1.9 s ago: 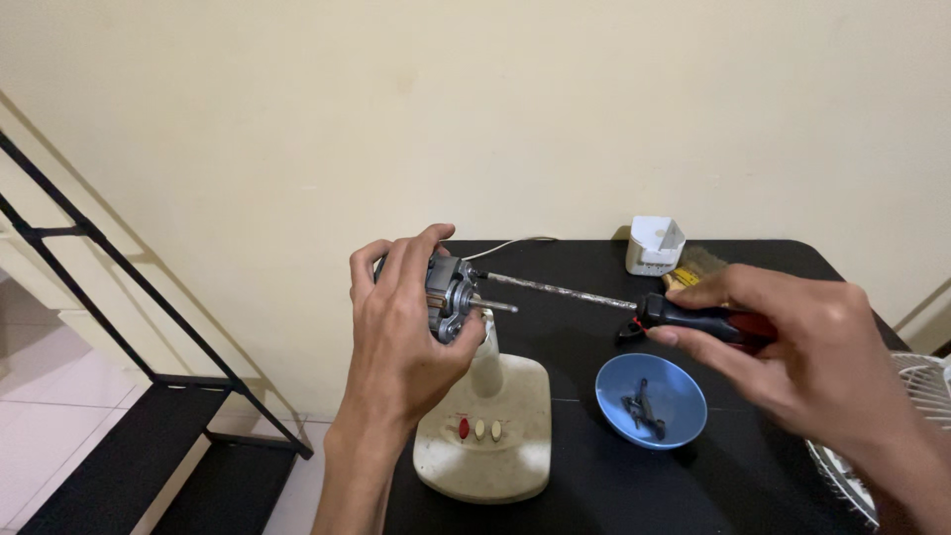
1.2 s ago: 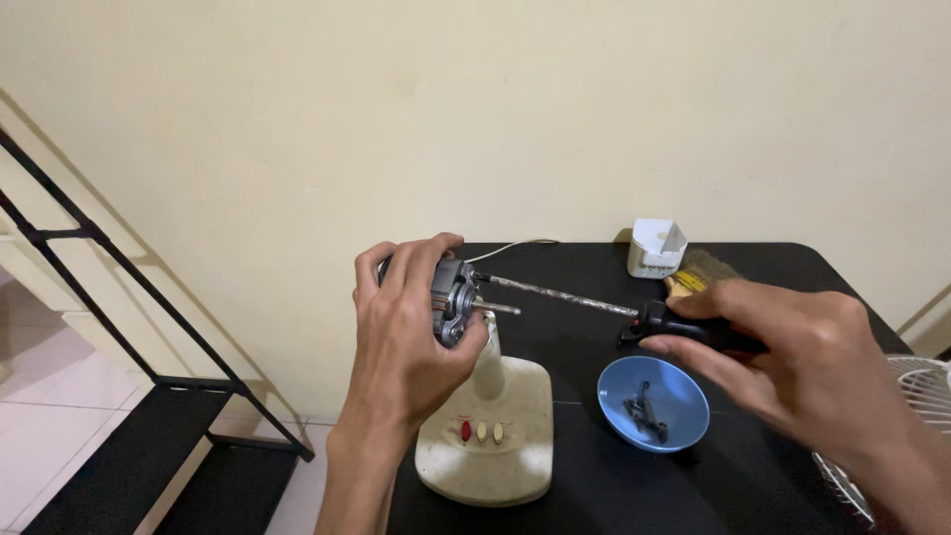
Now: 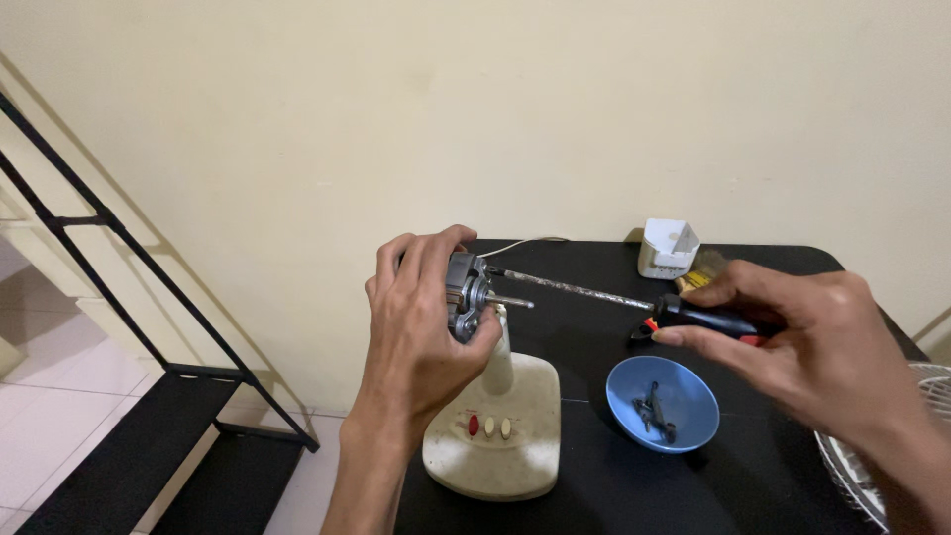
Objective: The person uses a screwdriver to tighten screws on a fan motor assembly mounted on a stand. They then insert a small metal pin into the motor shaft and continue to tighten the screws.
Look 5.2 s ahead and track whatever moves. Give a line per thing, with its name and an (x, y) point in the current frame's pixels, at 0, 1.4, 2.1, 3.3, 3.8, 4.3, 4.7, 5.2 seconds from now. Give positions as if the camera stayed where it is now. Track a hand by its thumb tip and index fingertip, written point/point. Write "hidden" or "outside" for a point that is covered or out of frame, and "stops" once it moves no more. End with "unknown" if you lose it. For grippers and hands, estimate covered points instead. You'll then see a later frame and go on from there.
screwdriver with black and red handle: (654, 308) (667, 324) (660, 364) (707, 384) (697, 382) (663, 345) stops
left hand: (484, 316)/(467, 240) (505, 349)/(450, 214) (579, 320)/(558, 282) (637, 467)/(618, 446) (635, 459)/(622, 417) (629, 425)/(623, 396) (626, 438)/(628, 388) (621, 433)/(609, 406)
right hand: (672, 339)/(699, 307) (699, 350)/(701, 324) (678, 394)/(669, 351) (730, 401)/(716, 365) (728, 409)/(711, 368) (690, 376)/(684, 363) (676, 417)/(631, 395) (690, 431)/(665, 416)

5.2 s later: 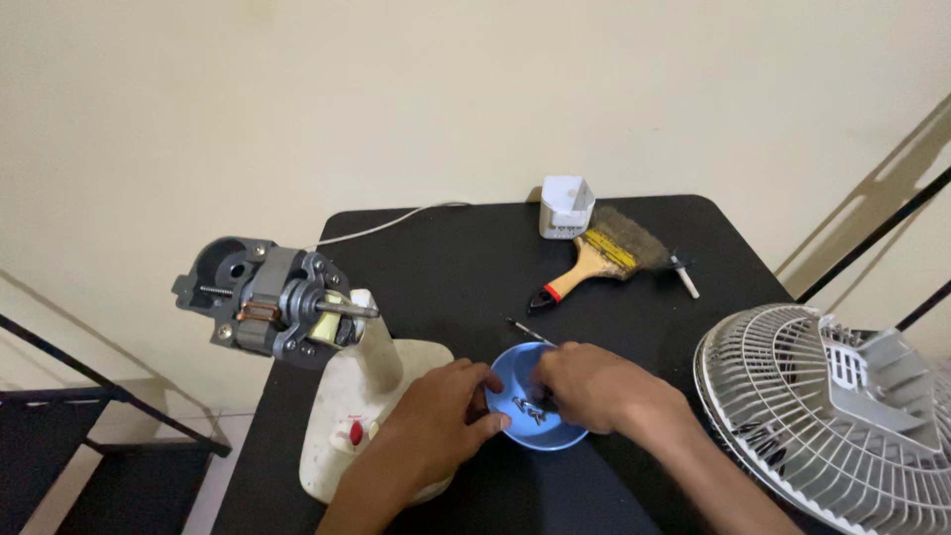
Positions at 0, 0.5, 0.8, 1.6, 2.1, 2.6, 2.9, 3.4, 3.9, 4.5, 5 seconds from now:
left hand: (503, 427)/(493, 397) (512, 419)/(497, 403) (513, 417)/(499, 408) (495, 403)/(491, 380) stops
right hand: (573, 411)/(551, 398) (564, 395)/(540, 386) (553, 390)/(518, 379) (564, 411)/(529, 407) (533, 409)/(517, 412) (531, 400)/(516, 400) (535, 382)/(518, 382) (547, 408)/(524, 406) (543, 411)/(522, 411) (528, 418)/(520, 410) (528, 420)/(523, 402)

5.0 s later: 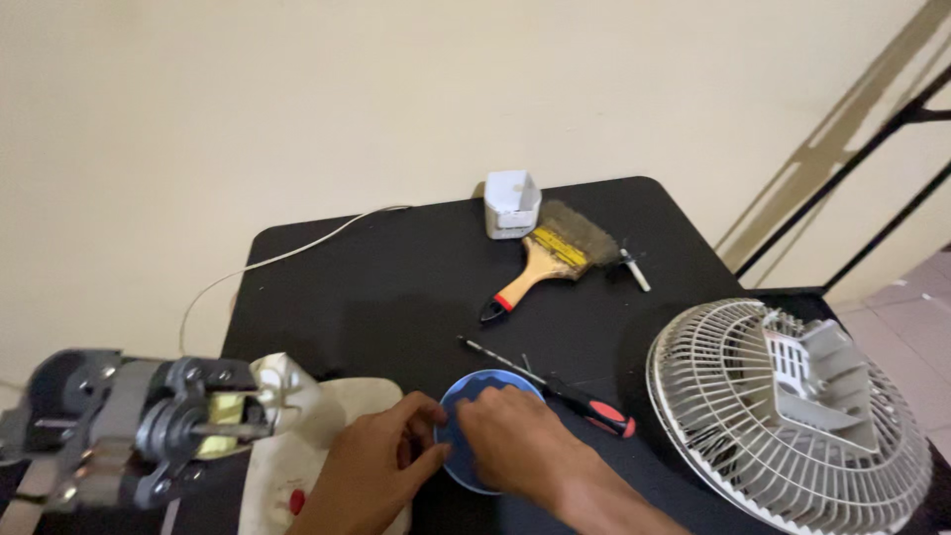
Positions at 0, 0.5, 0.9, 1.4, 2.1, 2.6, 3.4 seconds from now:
small metal screw: hidden hidden hidden (425, 410) (434, 400) (433, 394) (424, 389)
left hand: (448, 451)/(442, 422) (451, 453)/(443, 431) (464, 446)/(454, 416) (435, 420)/(427, 417) (427, 411)/(435, 399) (424, 406)/(428, 396) (412, 388)/(424, 386)
right hand: (485, 452)/(478, 431) (489, 455)/(492, 441) (454, 436)/(457, 416) (428, 408)/(421, 400) (444, 389)/(444, 392) (438, 376)/(445, 396) (503, 402)/(507, 365)

